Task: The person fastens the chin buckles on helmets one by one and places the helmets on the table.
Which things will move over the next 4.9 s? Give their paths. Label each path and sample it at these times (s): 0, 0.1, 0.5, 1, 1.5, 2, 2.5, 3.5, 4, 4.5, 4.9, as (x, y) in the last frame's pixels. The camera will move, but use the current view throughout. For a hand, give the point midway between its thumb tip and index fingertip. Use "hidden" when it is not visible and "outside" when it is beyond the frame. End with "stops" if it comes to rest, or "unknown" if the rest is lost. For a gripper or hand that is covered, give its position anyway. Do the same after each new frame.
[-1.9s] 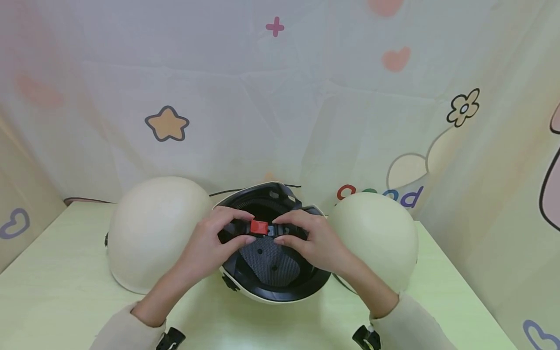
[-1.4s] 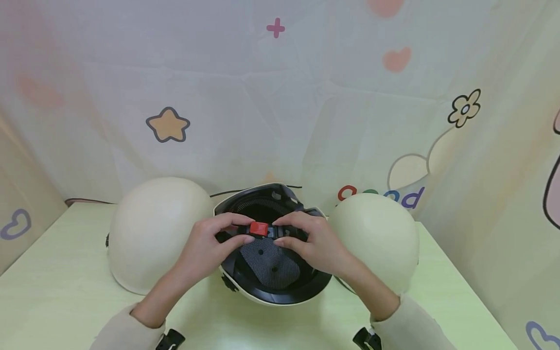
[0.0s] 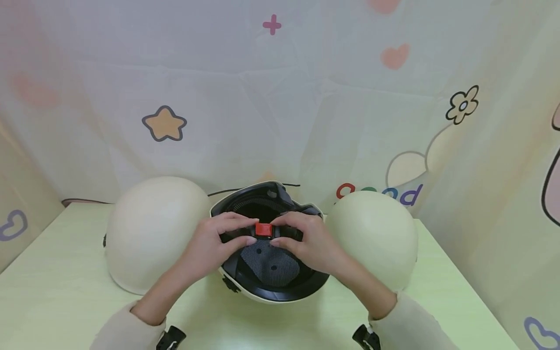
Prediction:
cream helmet with black chin strap: (270, 242) (269, 242) (269, 242) (270, 242) (270, 242) (269, 239) (271, 238) (273, 236) (276, 236) (279, 235) (286, 229)
left hand: (260, 227) (256, 230) (223, 240) (220, 253) (219, 253) (221, 257) (224, 252) (233, 247) (235, 248) (238, 252) (243, 252)
right hand: (276, 231) (278, 233) (288, 252) (274, 282) (261, 287) (273, 278) (273, 263) (306, 230) (313, 231) (314, 231) (326, 224)

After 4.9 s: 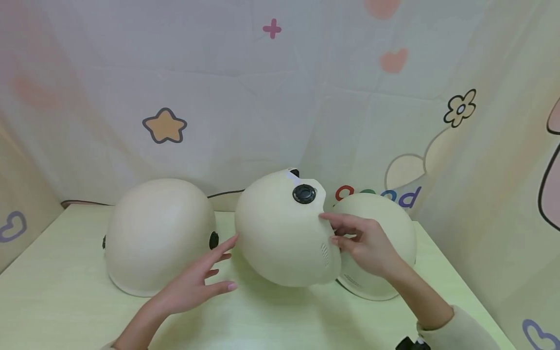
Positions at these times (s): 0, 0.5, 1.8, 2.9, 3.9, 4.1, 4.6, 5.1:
cream helmet with black chin strap: (285, 231) (283, 231) (280, 238) (271, 239) stops
left hand: (243, 254) (240, 247) (240, 240) (242, 234) (239, 243) (236, 245) (217, 250) (189, 263)
right hand: (325, 226) (328, 222) (322, 238) (311, 249) (312, 252) (312, 253) (315, 253) (316, 250)

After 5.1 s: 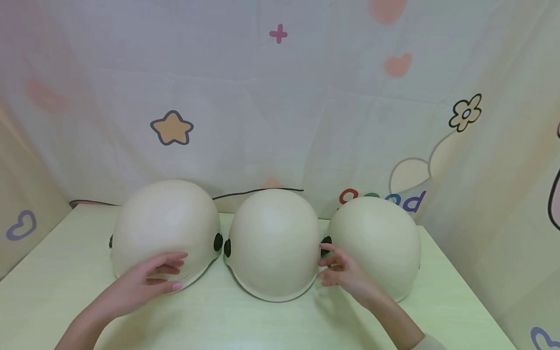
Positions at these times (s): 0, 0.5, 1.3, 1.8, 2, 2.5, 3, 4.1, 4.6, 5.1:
left hand: (194, 263) (156, 260) (129, 258) (129, 260) (128, 260) (128, 260) (130, 254) (134, 254) (133, 254) (130, 250)
right hand: (320, 253) (316, 249) (265, 258) (239, 264) (232, 267) (218, 265) (214, 264) (213, 264) (210, 263) (206, 253)

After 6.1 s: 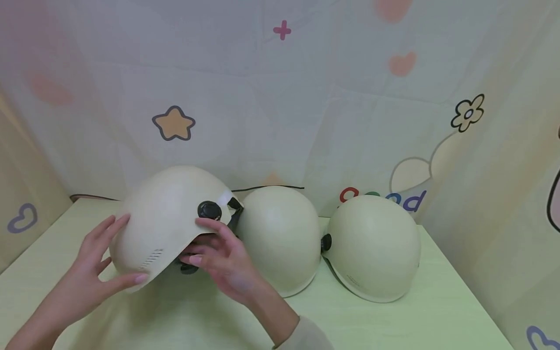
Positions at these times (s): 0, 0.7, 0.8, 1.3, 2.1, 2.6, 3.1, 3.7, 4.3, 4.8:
left hand: (149, 241) (158, 240) (158, 240) (157, 243) (174, 243) (202, 231) (209, 223) (213, 220) (212, 218) (203, 219)
right hand: (203, 237) (208, 228) (215, 225) (225, 224) (224, 229) (223, 229) (229, 228) (231, 229) (233, 228) (249, 225)

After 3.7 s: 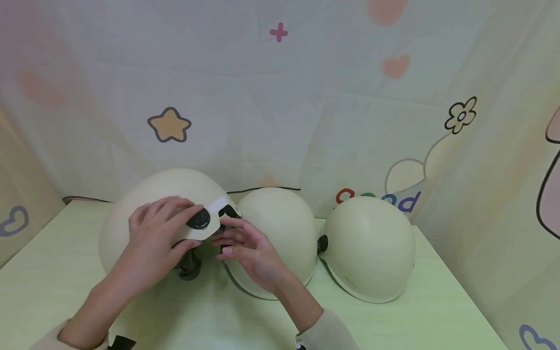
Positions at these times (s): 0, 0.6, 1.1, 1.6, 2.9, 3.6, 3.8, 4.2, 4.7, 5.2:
cream helmet with black chin strap: (167, 225) (167, 224) (162, 222) (162, 225) (149, 252) (149, 246) (147, 247) (143, 247) (163, 248) (164, 249)
left hand: (210, 223) (209, 220) (200, 222) (183, 236) (118, 223) (112, 222) (107, 228) (102, 236) (120, 246) (125, 246)
right hand: (228, 231) (230, 230) (246, 227) (244, 221) (225, 256) (220, 265) (219, 263) (224, 254) (236, 239) (238, 238)

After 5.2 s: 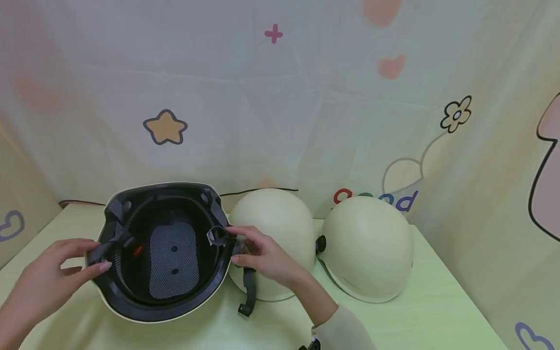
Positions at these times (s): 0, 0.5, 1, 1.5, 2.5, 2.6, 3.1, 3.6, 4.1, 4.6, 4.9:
left hand: (121, 250) (140, 238) (131, 228) (127, 234) (130, 243) (129, 243) (123, 241) (122, 243) (126, 245) (133, 250) (141, 243)
right hand: (235, 239) (235, 239) (236, 240) (241, 239) (245, 260) (245, 260) (244, 248) (245, 261) (249, 243) (253, 245) (248, 247)

